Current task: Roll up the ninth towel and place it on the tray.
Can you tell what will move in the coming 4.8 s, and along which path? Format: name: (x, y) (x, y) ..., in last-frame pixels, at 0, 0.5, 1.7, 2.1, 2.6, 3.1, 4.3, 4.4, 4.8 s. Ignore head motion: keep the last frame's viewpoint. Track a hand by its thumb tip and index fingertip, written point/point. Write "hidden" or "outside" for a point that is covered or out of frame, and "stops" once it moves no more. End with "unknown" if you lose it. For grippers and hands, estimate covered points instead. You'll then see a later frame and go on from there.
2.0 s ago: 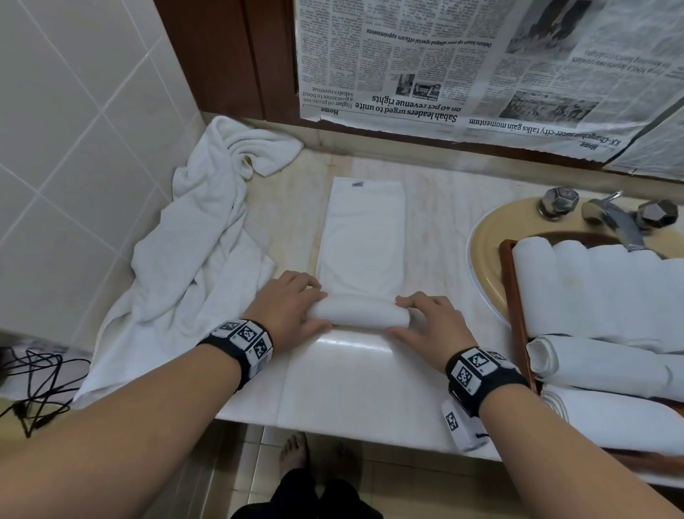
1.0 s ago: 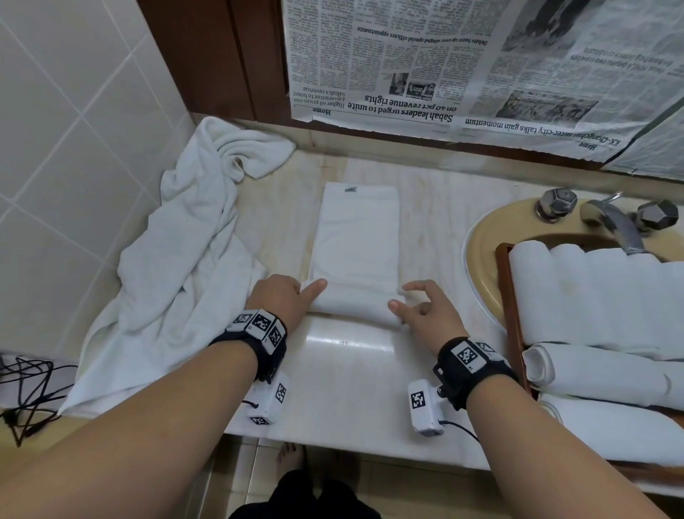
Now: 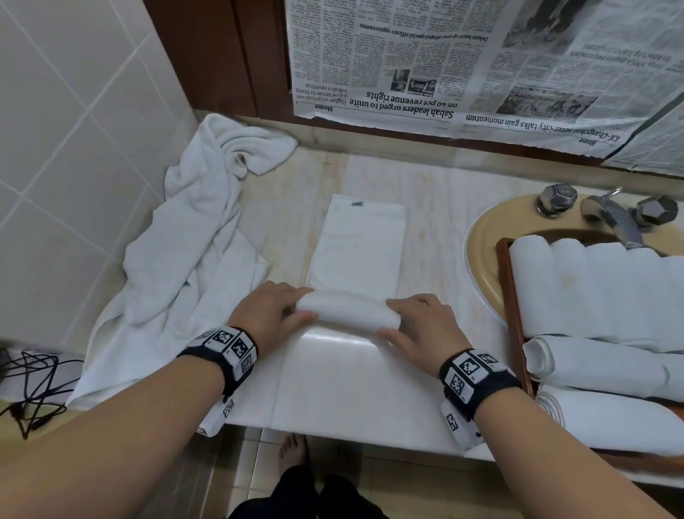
left hand: (314, 309)/(313, 291) (313, 282)/(285, 306) (320, 314)/(315, 292) (314, 304)/(295, 325) (318, 278)/(289, 303) (329, 325)/(318, 293) (327, 264)/(294, 288) (328, 263)/(298, 285) (328, 272)/(320, 273)
right hand: (382, 326)/(386, 302) (386, 296)/(405, 319) (383, 331)/(391, 300) (383, 319)/(396, 330) (387, 291)/(398, 291) (379, 345)/(396, 317) (391, 287)/(399, 307) (392, 285)/(400, 292) (386, 300)/(393, 283)

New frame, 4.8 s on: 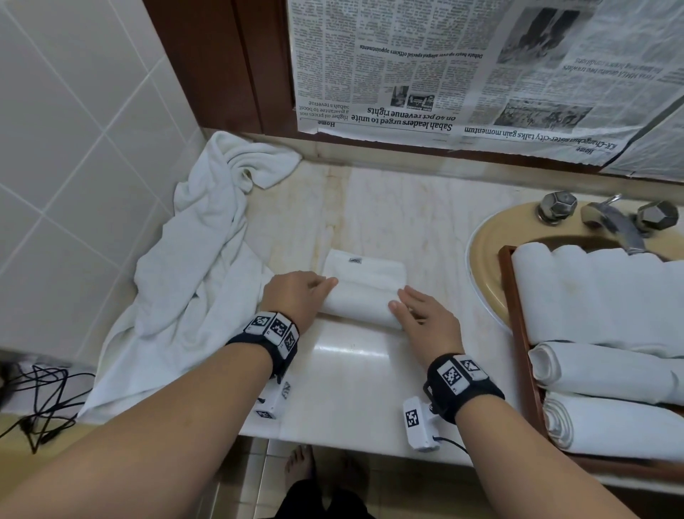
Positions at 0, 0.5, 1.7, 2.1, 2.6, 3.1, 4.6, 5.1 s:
small white towel roll: (361, 299) (355, 319) (358, 311) (352, 344) (354, 330) (361, 337) outside outside
left hand: (333, 282)/(326, 283) (325, 330)/(324, 310) (324, 301)/(314, 292) (319, 349)/(311, 320) (320, 305)/(314, 334) (323, 308)/(327, 321) outside outside
right hand: (391, 308)/(397, 291) (388, 335)/(392, 311) (400, 306)/(397, 297) (390, 354)/(397, 323) (391, 316)/(392, 340) (401, 326)/(401, 338) outside outside

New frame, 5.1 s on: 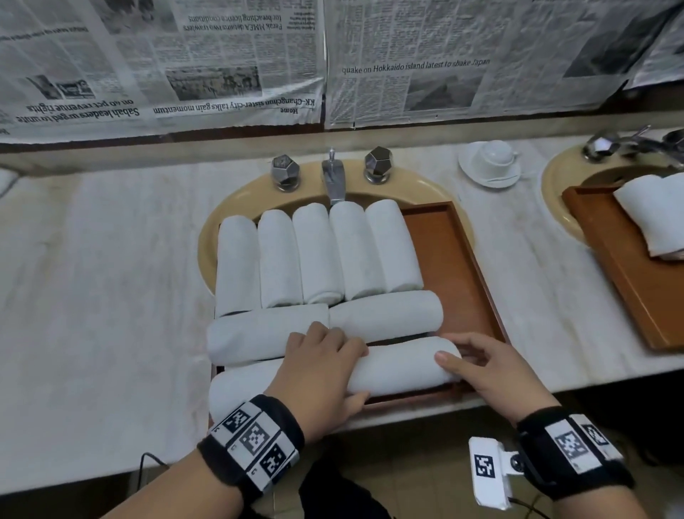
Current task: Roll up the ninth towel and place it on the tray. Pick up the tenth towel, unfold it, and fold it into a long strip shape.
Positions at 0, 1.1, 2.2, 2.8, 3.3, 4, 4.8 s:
small white towel roll: (401, 367) (387, 371) stops
loose white towel: (6, 181) (6, 181) outside outside hidden hidden hidden
left hand: (372, 394)/(362, 357) (276, 357)/(268, 335) outside outside unknown
right hand: (440, 356)/(439, 338) (372, 331)/(384, 287) outside unknown

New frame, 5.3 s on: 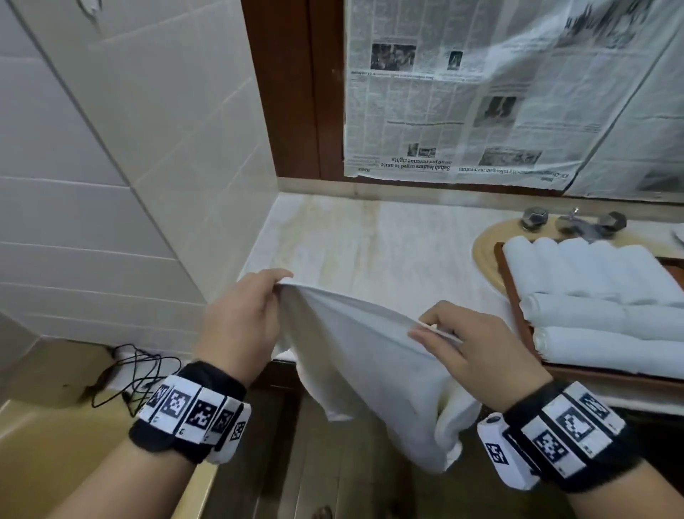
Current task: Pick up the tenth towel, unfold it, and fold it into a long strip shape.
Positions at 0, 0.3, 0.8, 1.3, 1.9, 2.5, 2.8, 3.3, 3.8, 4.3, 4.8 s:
loose white towel: (374, 364) (389, 371) (406, 376) (409, 355) (387, 289) (377, 279) (379, 269) (384, 265) (379, 260) (386, 278) (374, 284)
left hand: (269, 291)/(287, 275) (260, 280)/(277, 264) (265, 310)/(275, 301) (285, 298)/(269, 322) (293, 204)/(279, 216) (295, 203)/(290, 208) (303, 192)/(301, 198) (323, 195)/(320, 191) (325, 253)/(316, 255) (308, 309)/(301, 314) (259, 316)/(258, 319)
right hand: (422, 337)/(427, 339) (508, 361)/(499, 363) (548, 362)/(544, 361) (535, 339)/(529, 341) (492, 213)/(499, 221) (460, 216)/(475, 213) (461, 202)/(469, 203) (460, 205)/(467, 213) (396, 231)/(404, 214) (361, 270)/(362, 247) (361, 271)/(362, 248)

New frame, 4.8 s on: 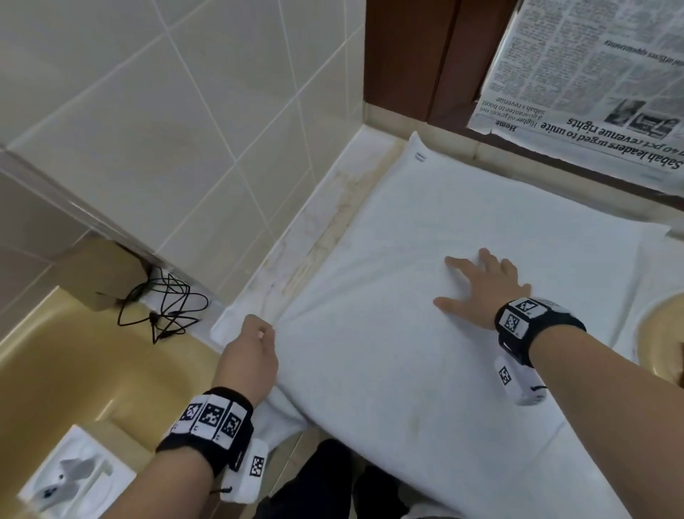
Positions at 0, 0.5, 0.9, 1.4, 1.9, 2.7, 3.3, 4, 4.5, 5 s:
loose white towel: (449, 337) (433, 327) (436, 318) (439, 321) (446, 317) (424, 288) (395, 289) (460, 347) (434, 357) (434, 353)
left hand: (270, 331)/(269, 335) (312, 337)/(308, 326) (487, 410)/(472, 401) (602, 445)/(561, 411) (609, 425)/(585, 415) (459, 308)/(440, 322) (352, 292)/(323, 283) (391, 351)/(379, 351) (322, 378)/(296, 393) (276, 335)/(266, 346)
right hand: (436, 299)/(450, 258) (444, 291)/(466, 256) (591, 293)/(605, 283) (642, 280)/(667, 295) (673, 278)/(677, 289) (556, 173)/(550, 187) (408, 202)/(407, 187) (512, 256)/(520, 235) (511, 255)/(521, 233) (511, 263)/(522, 243)

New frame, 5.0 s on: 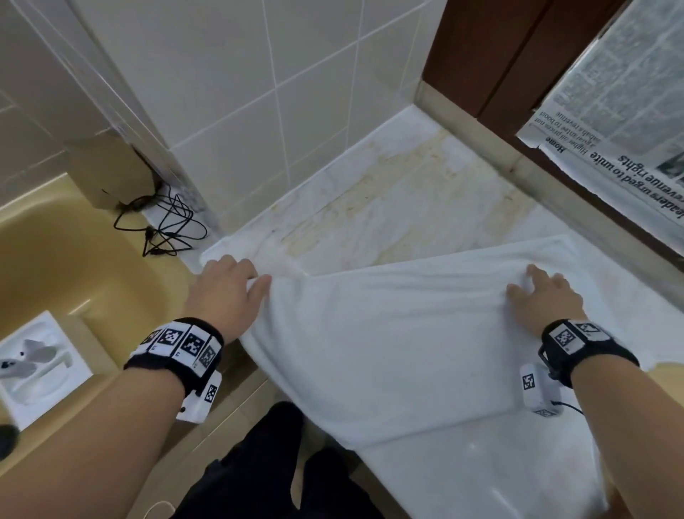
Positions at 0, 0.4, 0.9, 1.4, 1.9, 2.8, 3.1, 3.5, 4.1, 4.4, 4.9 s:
loose white towel: (411, 342) (429, 345) (439, 349) (441, 348) (433, 344) (432, 338) (427, 338) (439, 325) (442, 336) (454, 343) (474, 321)
left hand: (265, 277)/(252, 285) (316, 289)/(298, 292) (323, 285)/(310, 292) (314, 277)/(310, 287) (311, 273)/(304, 284) (398, 373)/(371, 285) (402, 369)/(370, 280) (395, 376)/(370, 288) (400, 385)/(384, 299) (404, 387)/(391, 302) (406, 380)/(399, 305)
right hand: (514, 283)/(531, 268) (543, 273)/(559, 262) (556, 257)/(574, 263) (577, 246)/(584, 249) (569, 240)/(574, 242) (497, 309)/(543, 269) (487, 310)/(528, 266) (480, 292)/(500, 236) (468, 294)/(480, 236) (448, 306)/(465, 250) (472, 302)/(488, 246)

